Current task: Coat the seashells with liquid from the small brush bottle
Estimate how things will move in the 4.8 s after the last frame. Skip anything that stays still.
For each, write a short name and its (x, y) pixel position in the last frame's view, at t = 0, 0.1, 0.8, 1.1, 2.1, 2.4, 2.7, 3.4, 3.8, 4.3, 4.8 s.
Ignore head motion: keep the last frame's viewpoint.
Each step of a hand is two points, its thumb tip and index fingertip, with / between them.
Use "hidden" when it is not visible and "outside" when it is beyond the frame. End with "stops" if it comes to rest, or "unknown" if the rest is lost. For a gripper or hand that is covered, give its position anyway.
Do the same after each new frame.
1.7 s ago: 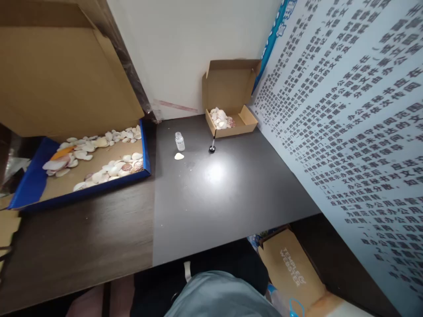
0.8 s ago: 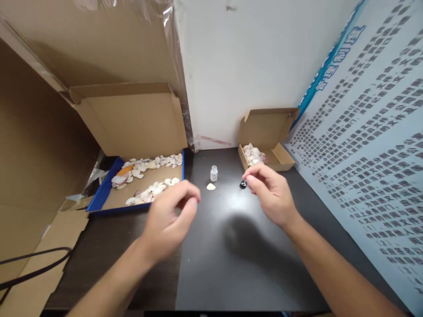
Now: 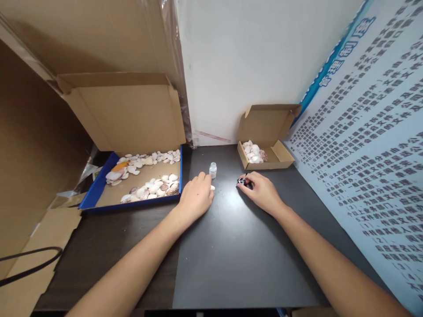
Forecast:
small white seashell: (213, 188) (212, 189) (208, 196) (209, 202) stops
black cap with brush: (243, 180) (241, 181) (231, 196) (231, 195) (232, 200) (232, 201) (231, 200) (232, 202) (232, 202) (230, 204) (234, 201)
left hand: (210, 189)/(211, 188) (211, 190)/(212, 191) (215, 194)/(207, 201) (214, 198)/(208, 205) (217, 204)/(210, 208) (217, 206)/(210, 209) (217, 209)/(209, 211) (217, 209)/(210, 210) (217, 209)/(210, 209) stops
right hand: (239, 184)/(239, 182) (237, 186)/(236, 183) (231, 201)/(224, 192) (235, 196)/(225, 189) (235, 201)/(233, 200) (233, 202)/(232, 200) (233, 202)/(232, 199) (232, 205)/(232, 202) stops

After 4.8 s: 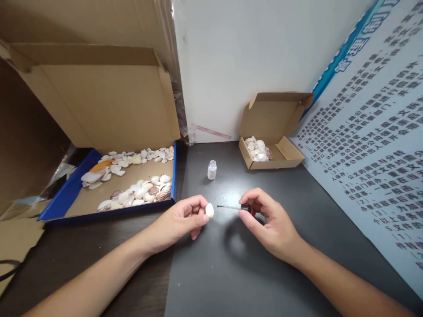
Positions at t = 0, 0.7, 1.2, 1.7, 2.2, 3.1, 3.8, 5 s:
small white seashell: (210, 210) (209, 213) (207, 216) (209, 214) (209, 215) (210, 220) stops
black cap with brush: (238, 208) (236, 214) (234, 214) (235, 216) (239, 207) (234, 212) (234, 217) (235, 216)
left hand: (216, 216)/(208, 218) (215, 219)/(207, 220) (214, 223)/(207, 223) (215, 221)/(208, 222) (215, 221)/(208, 222) (218, 226)/(207, 227) stops
right hand: (240, 212)/(241, 209) (238, 215)/(236, 212) (235, 217)/(235, 213) (240, 217)/(238, 212) (247, 205)/(244, 203) (239, 215)/(237, 209) (238, 216)/(235, 213) (240, 218)/(236, 214)

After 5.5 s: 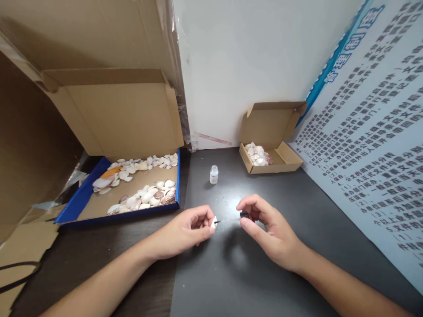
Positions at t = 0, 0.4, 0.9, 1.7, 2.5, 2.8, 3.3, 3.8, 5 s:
left hand: (222, 230)/(210, 230) (221, 231)/(209, 231) (220, 229)/(210, 231) (220, 227)/(212, 228) (219, 231)/(212, 229) (219, 231)/(211, 229) (219, 230)/(212, 229) (219, 227)/(212, 228) (211, 220)/(207, 221)
right hand: (240, 219)/(237, 214) (240, 220)/(238, 215) (241, 220)/(237, 216) (240, 217)/(236, 214) (242, 218)/(235, 213) (240, 219)/(234, 212) (242, 216)/(238, 209) (240, 221)/(243, 221) (241, 217)/(241, 212)

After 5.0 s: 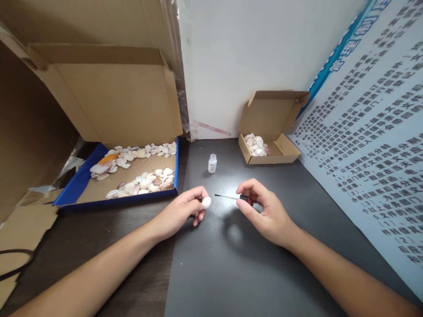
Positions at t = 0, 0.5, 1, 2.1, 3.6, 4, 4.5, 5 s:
small white seashell: (206, 203) (203, 199) (203, 183) hidden hidden hidden hidden hidden
black cap with brush: (236, 198) (236, 198) (243, 185) (264, 196) (238, 202) (241, 196) (242, 203) (239, 202)
small clear bottle: (212, 164) (212, 164) (212, 164) (223, 194) (222, 197) stops
left hand: (208, 205)/(204, 206) (205, 202)/(202, 194) (207, 174)/(207, 174) (220, 198)/(222, 193) (212, 198)/(216, 200) stops
right hand: (237, 202)/(238, 197) (238, 202)/(238, 197) (245, 188)/(246, 184) (267, 198)/(268, 192) (241, 212)/(231, 197) (243, 198)/(233, 195) (243, 209)/(236, 200) (240, 209)/(233, 200)

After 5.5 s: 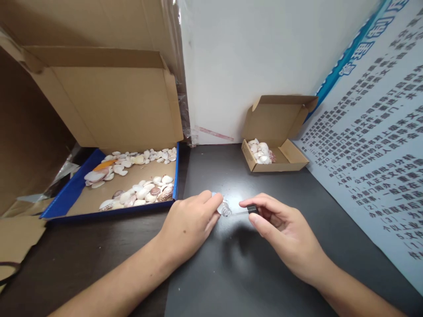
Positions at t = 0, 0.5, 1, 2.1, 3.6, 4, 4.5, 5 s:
black cap with brush: (246, 210) (241, 211) (237, 210) (232, 214) (237, 203) (239, 204) (235, 209) (238, 209)
small clear bottle: (223, 208) (221, 206) (219, 204) (216, 199) (216, 177) stops
left hand: (211, 211)/(215, 208) (210, 208)/(210, 208) (208, 206)/(208, 206) (208, 205)/(206, 204) (214, 189)/(210, 177) (222, 211)/(212, 201) (217, 213)/(213, 202) (219, 215)/(219, 206)
right hand: (247, 214)/(238, 209) (243, 211)/(235, 208) (241, 208)/(231, 208) (237, 214)/(232, 218) (243, 202)/(241, 203) (245, 209)/(241, 204) (238, 216)/(230, 208) (243, 216)/(231, 207)

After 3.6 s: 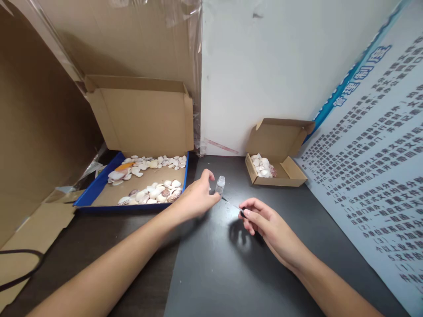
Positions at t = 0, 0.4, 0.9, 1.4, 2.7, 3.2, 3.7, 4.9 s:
small white seashell: hidden (215, 211) (215, 211) (216, 214) (217, 217) stops
left hand: (218, 195)/(215, 184) (224, 213)/(216, 205) (219, 216)/(217, 206) (221, 218)/(221, 211) (223, 223)/(221, 215) (224, 222)/(224, 215) (226, 221)/(223, 216) (224, 221)/(223, 212)
right hand: (242, 207)/(240, 210) (244, 214)/(241, 210) (238, 220)/(231, 213) (242, 221)/(232, 211) (241, 220)/(232, 210) (241, 220)/(232, 210) (240, 222)/(232, 211) (240, 220)/(233, 216)

